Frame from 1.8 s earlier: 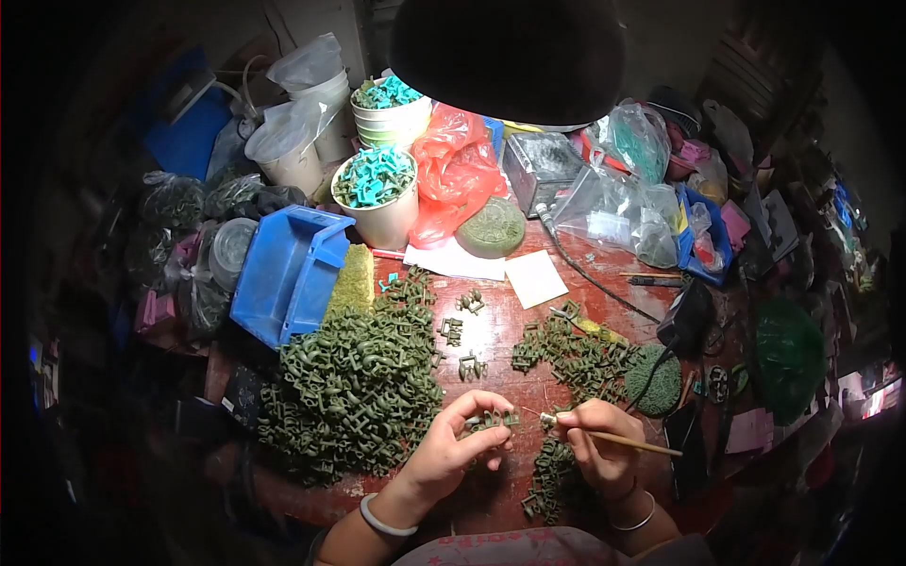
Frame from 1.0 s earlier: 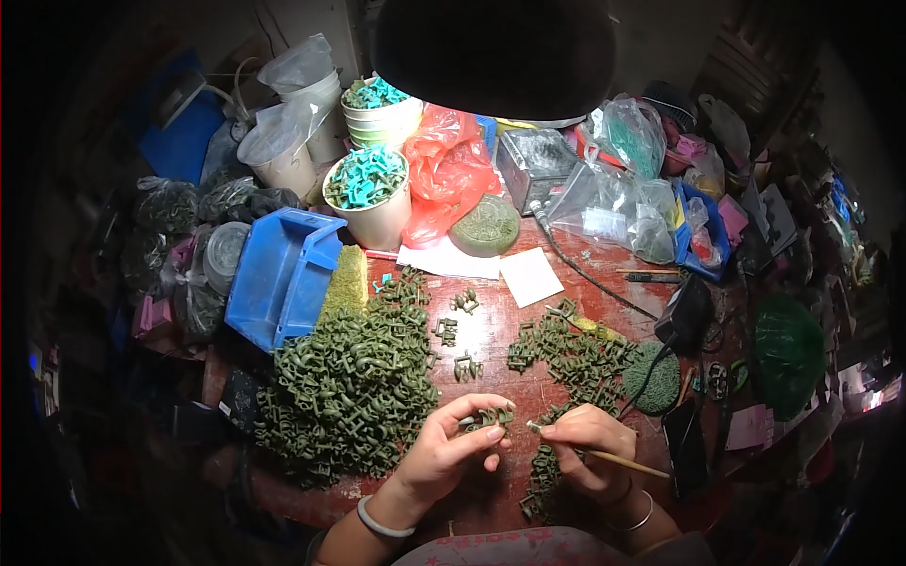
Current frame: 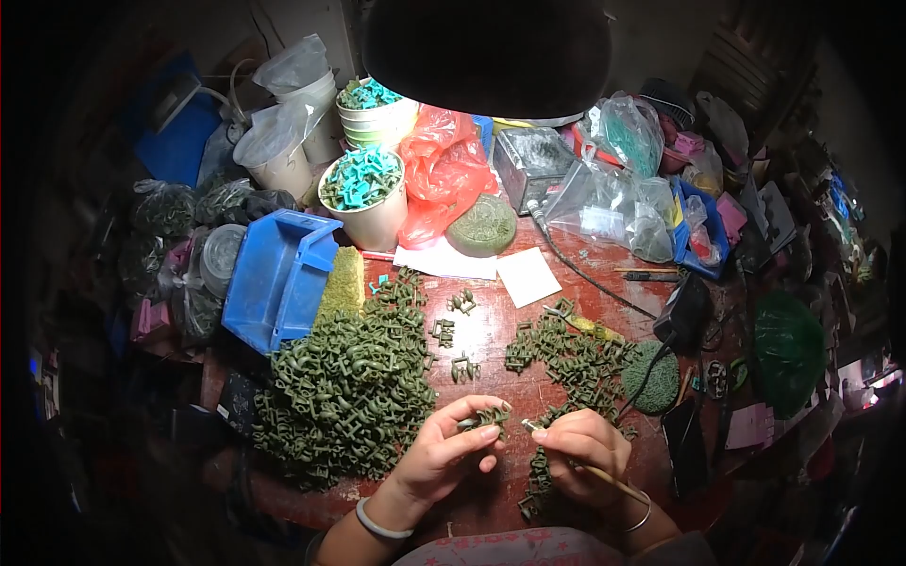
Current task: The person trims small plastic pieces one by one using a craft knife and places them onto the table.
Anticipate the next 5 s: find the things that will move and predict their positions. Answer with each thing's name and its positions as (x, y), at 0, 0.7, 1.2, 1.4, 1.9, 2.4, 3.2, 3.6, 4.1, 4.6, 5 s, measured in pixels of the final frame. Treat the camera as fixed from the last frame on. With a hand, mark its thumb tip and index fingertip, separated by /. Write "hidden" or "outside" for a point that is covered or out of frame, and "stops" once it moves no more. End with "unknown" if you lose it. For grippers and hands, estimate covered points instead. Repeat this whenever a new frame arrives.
wooden-handled craft knife: (583, 464) (559, 421) (576, 428) (570, 429) (588, 445) (588, 459) (596, 450) (599, 449) (560, 432) (550, 444) (594, 448)
green plastic piece: hidden (548, 415) (528, 450) (532, 455) (488, 426) (488, 421) (486, 423) (486, 422) (474, 441) hidden hidden
left hand: (490, 431)/(501, 403) (489, 422)/(492, 425) (512, 440)/(522, 431) (516, 457)/(527, 436) (505, 439)/(510, 415) (490, 432)/(503, 407) (498, 438)/(504, 411) (498, 436)/(500, 409) (474, 411)/(482, 419) (508, 430)/(505, 421) (513, 448)/(516, 421)
right hand: (548, 443)/(541, 436) (546, 424)/(551, 404) (543, 443)/(544, 421) (540, 441)/(537, 423) (553, 436)/(544, 421) (551, 440)/(541, 428) (554, 443)/(541, 435) (556, 439)/(544, 431) (544, 430)/(552, 415) (536, 430)/(536, 422) (564, 441)/(549, 420)

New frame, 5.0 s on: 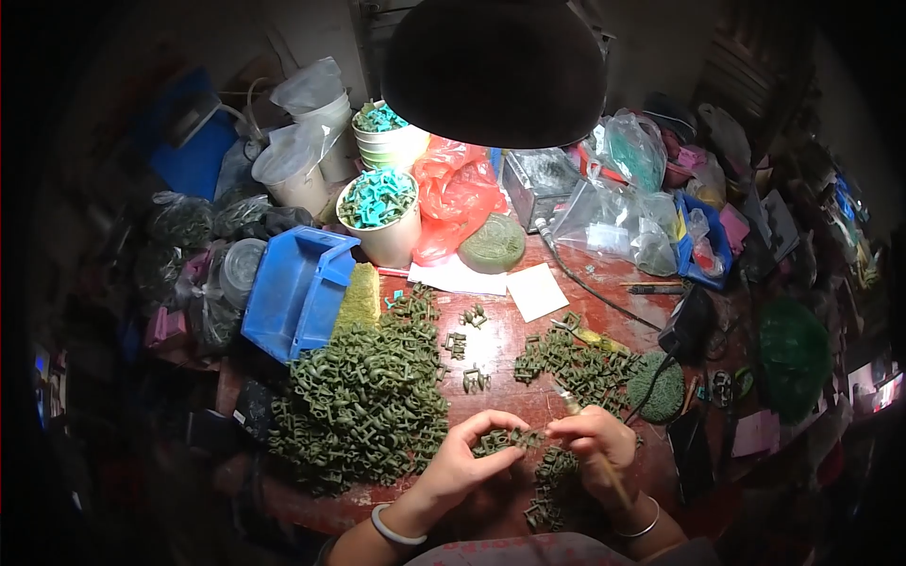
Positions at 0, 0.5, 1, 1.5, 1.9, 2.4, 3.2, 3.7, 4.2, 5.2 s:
green plastic piece: (518, 440) (499, 425) stops
left hand: (521, 454)/(524, 428) (507, 437)/(511, 413) (504, 438)/(502, 411) (504, 441)/(509, 410) (502, 442)/(511, 411) (503, 444)/(512, 413) (506, 442)/(512, 411) (504, 442)/(506, 408) (505, 440)/(508, 407) (511, 445)/(516, 415)

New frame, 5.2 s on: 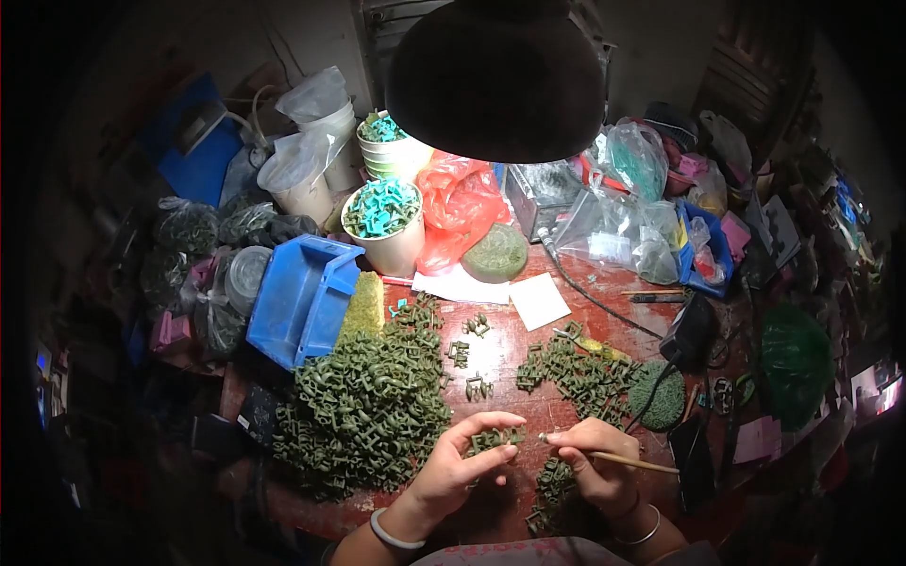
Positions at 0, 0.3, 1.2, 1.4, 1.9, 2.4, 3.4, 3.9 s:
wooden-handled craft knife: (604, 454) (610, 445) (614, 442) (601, 458) (630, 451) (631, 533) (618, 336) (529, 356)
small pile of green plastic pieces: (582, 375) (582, 375) (582, 375) (582, 375) (582, 375) (582, 375) (583, 381) (563, 411)
square white paper pad: (538, 301) (538, 301) (538, 301) (538, 301) (538, 301) (538, 301) (538, 301) (504, 311)
left hand: (512, 452)/(517, 423) (512, 453)/(518, 424) (516, 458)/(520, 430) (518, 456)/(522, 431) (348, 398)/(336, 368) (461, 419)/(464, 403) (540, 445)/(542, 427) (477, 407)/(483, 380)
right hand: (557, 455)/(551, 442) (563, 445)/(558, 434) (569, 438)/(566, 428) (553, 457)/(551, 448) (587, 432)/(579, 422) (586, 541)/(612, 496) (601, 332)/(606, 323) (509, 361)/(522, 343)

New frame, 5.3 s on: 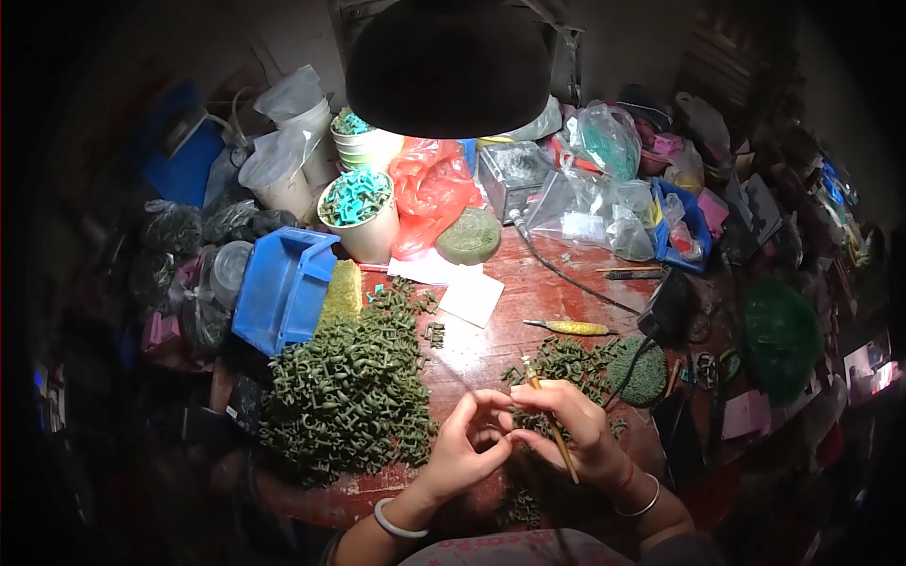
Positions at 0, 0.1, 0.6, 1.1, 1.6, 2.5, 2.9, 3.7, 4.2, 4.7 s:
wooden-handled craft knife: (552, 423) (570, 409) (597, 420) (583, 433) (583, 446) (563, 437) (597, 415) (621, 379) (629, 367) (588, 390)
green plastic piece: (518, 416) (506, 414) (500, 414) (500, 415) (503, 418) hidden hidden hidden hidden hidden
green plastic piece: hidden hidden hidden hidden hidden (529, 441) (506, 419) hidden hidden hidden
left hand: (513, 438)/(508, 401) (507, 429)/(503, 395) (504, 430)/(508, 403) (505, 430)/(501, 399) (507, 433)/(503, 407) (514, 448)/(528, 422) (507, 431)/(513, 412) (511, 427)/(504, 415) (477, 410)/(462, 448) (524, 443)/(513, 413)
right hand: (523, 431)/(523, 397) (536, 421)/(542, 392) (555, 421)/(551, 409) (541, 432)/(536, 418) (534, 436)/(535, 420) (536, 433)/(527, 421) (568, 409)/(552, 403) (598, 362)/(600, 340) (600, 376)/(609, 362) (549, 407)/(556, 390)

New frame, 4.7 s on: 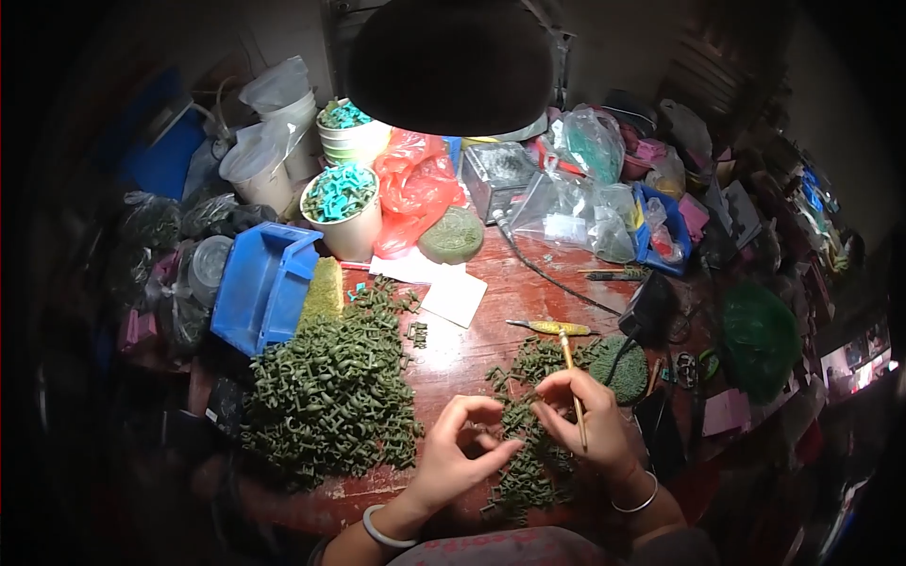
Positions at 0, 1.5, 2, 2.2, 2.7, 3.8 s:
wooden-handled craft knife: (575, 389) (534, 404) (542, 430) (533, 447) (591, 417) (566, 444)
green plastic piece: hidden (517, 394) (510, 422) (501, 425) (488, 416) (499, 428)
left hand: (512, 443)/(500, 413) (471, 406)/(464, 420) (502, 425)/(510, 418) (501, 426)/(505, 404) (501, 427)/(496, 403) (499, 441)/(504, 418)
right hand: (537, 406)/(543, 389) (534, 402)/(526, 387) (522, 434)/(522, 427) (512, 446)/(512, 439) (545, 421)/(538, 408) (514, 441)/(512, 426)

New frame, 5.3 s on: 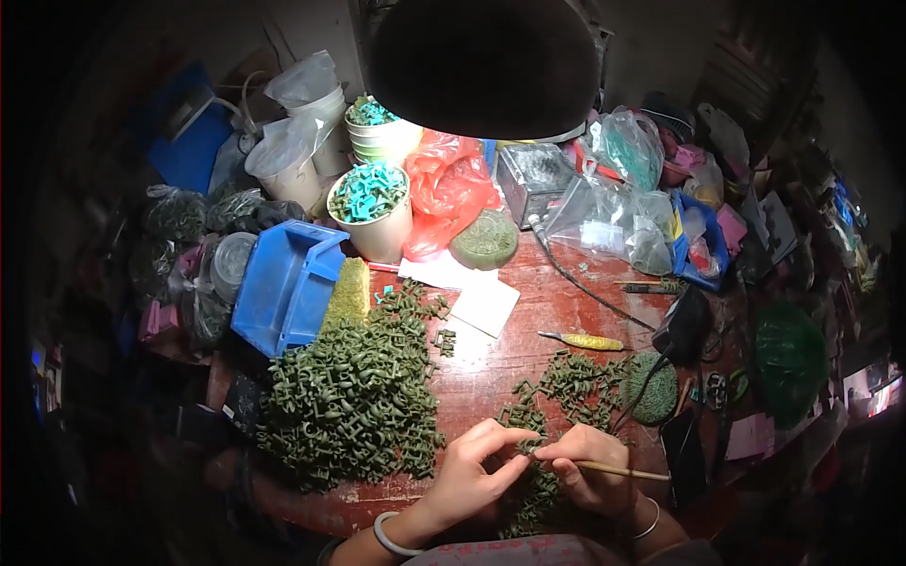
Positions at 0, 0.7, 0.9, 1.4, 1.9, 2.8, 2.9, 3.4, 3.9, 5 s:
wooden-handled craft knife: (597, 466) (612, 455) (615, 451) (619, 449) (615, 464) (605, 463) (601, 462) (569, 467) (574, 460) (608, 462)
green plastic piece: (529, 446) (533, 446) (534, 447) (535, 451) (534, 449) (526, 454) (525, 455) (519, 434) (521, 434) (500, 425)
left hand: (520, 458)/(535, 434) (525, 461)/(536, 438) (529, 462)/(539, 439) (529, 462)/(542, 439) (530, 463)/(541, 440) (516, 455)/(537, 431) (515, 454)/(536, 430) (522, 457)/(517, 417) (528, 450)/(529, 427) (505, 434)/(506, 424)
right hand: (554, 463)/(545, 452) (567, 457)/(552, 449) (567, 458)/(553, 451) (567, 457)/(554, 454) (565, 462)/(557, 447) (561, 461)/(549, 457) (558, 467)/(549, 460) (531, 459)/(538, 437) (543, 443)/(545, 433) (573, 454)/(556, 443)

